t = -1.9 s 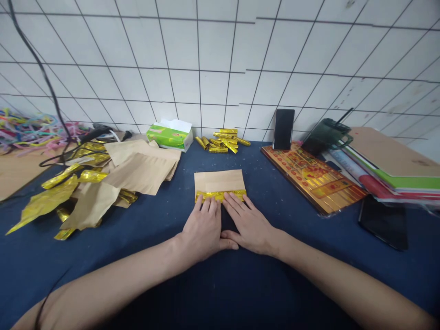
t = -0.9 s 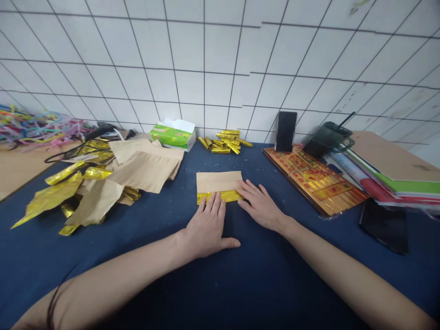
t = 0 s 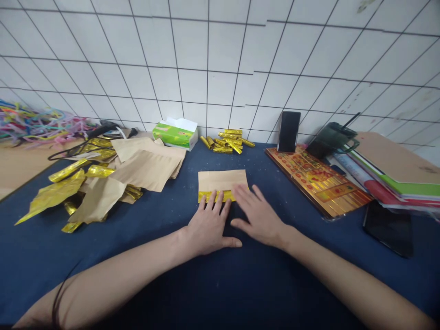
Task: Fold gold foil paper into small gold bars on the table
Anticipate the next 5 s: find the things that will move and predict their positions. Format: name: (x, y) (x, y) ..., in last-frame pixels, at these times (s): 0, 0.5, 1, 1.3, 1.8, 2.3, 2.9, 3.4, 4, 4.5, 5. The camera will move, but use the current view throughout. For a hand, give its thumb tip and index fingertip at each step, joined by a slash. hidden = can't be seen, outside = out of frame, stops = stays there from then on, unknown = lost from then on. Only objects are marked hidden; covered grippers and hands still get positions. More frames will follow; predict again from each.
left hand: (243, 245)/(231, 200) (241, 244)/(226, 199) (227, 223)/(223, 191) (226, 225)/(214, 190) (237, 255)/(226, 209) (235, 254)/(225, 209) (226, 226)/(214, 194) (259, 239)/(252, 195) (234, 239)/(223, 200) stops
right hand: (233, 221)/(231, 192) (232, 230)/(233, 199) (230, 229)/(235, 204) (232, 225)/(236, 204) (242, 202)/(243, 190) (235, 213)/(236, 193) (236, 217)/(243, 191) (237, 216)/(242, 193) (238, 214)/(243, 191) (219, 235)/(217, 199) (233, 216)/(235, 191)

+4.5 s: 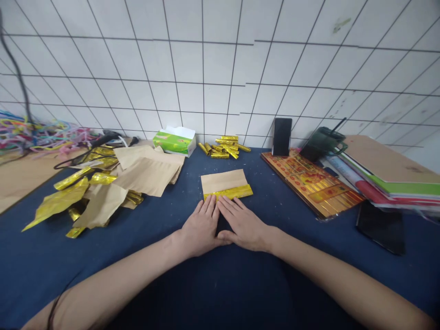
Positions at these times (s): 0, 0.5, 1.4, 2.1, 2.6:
left hand: (232, 239)/(222, 202) (232, 240)/(221, 203) (262, 220)/(247, 192) (233, 230)/(218, 198) (229, 227)/(220, 198)
right hand: (217, 237)/(215, 203) (230, 218)/(232, 194) (235, 220)/(229, 197) (229, 217)/(233, 193) (217, 222)/(218, 196)

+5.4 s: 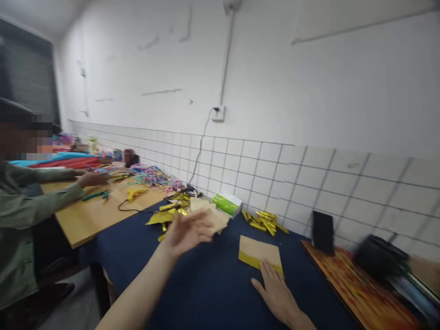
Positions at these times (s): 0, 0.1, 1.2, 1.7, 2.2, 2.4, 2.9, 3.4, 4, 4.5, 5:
left hand: (190, 221)/(214, 223) (249, 251)/(254, 252) unknown
right hand: (254, 280)/(261, 263) (253, 278)/(260, 262) (253, 278)/(261, 262) (253, 277)/(261, 261) (253, 278)/(260, 262) (255, 280)/(260, 262) (260, 280)/(269, 265) (267, 276)/(260, 265) (260, 278)/(264, 266) (258, 278)/(262, 269) (257, 283)/(253, 266)

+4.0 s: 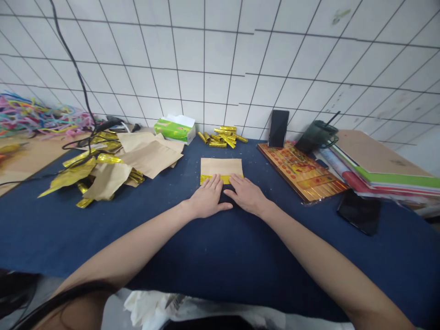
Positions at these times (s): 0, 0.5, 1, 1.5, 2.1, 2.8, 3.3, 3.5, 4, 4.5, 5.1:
left hand: (232, 205)/(223, 181) (222, 198)/(220, 173) unknown
right hand: (224, 192)/(227, 180) (221, 194)/(225, 183) (221, 197)/(216, 184) (220, 198)/(216, 186) (221, 197)/(218, 185) (228, 186)/(227, 183) (230, 183)/(229, 185) (228, 184)/(228, 187) (228, 185)/(226, 186) (234, 181)/(234, 184) (238, 182)/(236, 185)

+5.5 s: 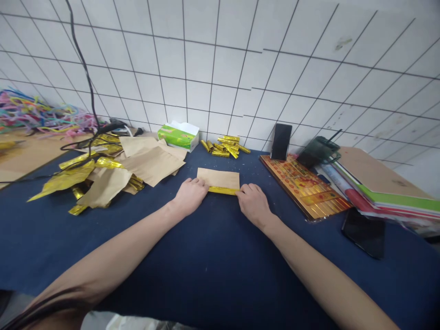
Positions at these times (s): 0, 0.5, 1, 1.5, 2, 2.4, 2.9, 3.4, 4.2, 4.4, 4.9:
gold foil paper sheet with tan backing: (219, 182) (223, 188) (234, 192) (235, 195) (233, 195) (230, 195) (231, 195) (230, 195) (231, 198) (230, 200) (229, 201)
left hand: (202, 189)/(203, 192) (203, 182)/(203, 185) (218, 182)/(222, 183) (223, 195)/(228, 186) (220, 193)/(223, 184) (219, 193)/(224, 184) (219, 194)/(224, 184) (219, 191)/(223, 179) (217, 198)/(225, 192) stops
right hand: (240, 195)/(239, 199) (229, 208)/(230, 212) (220, 217)/(219, 215) (212, 225)/(215, 210) (212, 225)/(213, 211) (221, 210)/(226, 195) (219, 210)/(224, 193) (214, 218)/(219, 199) (214, 219)/(215, 211) (235, 193)/(233, 187) (247, 199)/(236, 196)

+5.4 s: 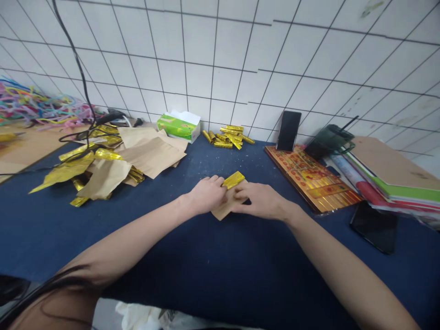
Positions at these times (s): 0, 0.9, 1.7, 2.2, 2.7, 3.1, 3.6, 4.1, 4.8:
left hand: (225, 196)/(222, 193) (222, 193)/(224, 187) (216, 185)/(213, 184) (227, 199)/(225, 181) (226, 208)/(219, 182) (223, 213)/(222, 187) (226, 202)/(219, 202) (222, 193)/(219, 200) (216, 196)/(219, 196)
right hand: (235, 202)/(235, 201) (240, 190)/(229, 184) (229, 197)/(225, 184) (222, 204)/(223, 181) (229, 200)/(231, 179) (245, 206)/(234, 186) (245, 195)/(237, 193) (243, 187)/(238, 192) (239, 190)/(241, 193)

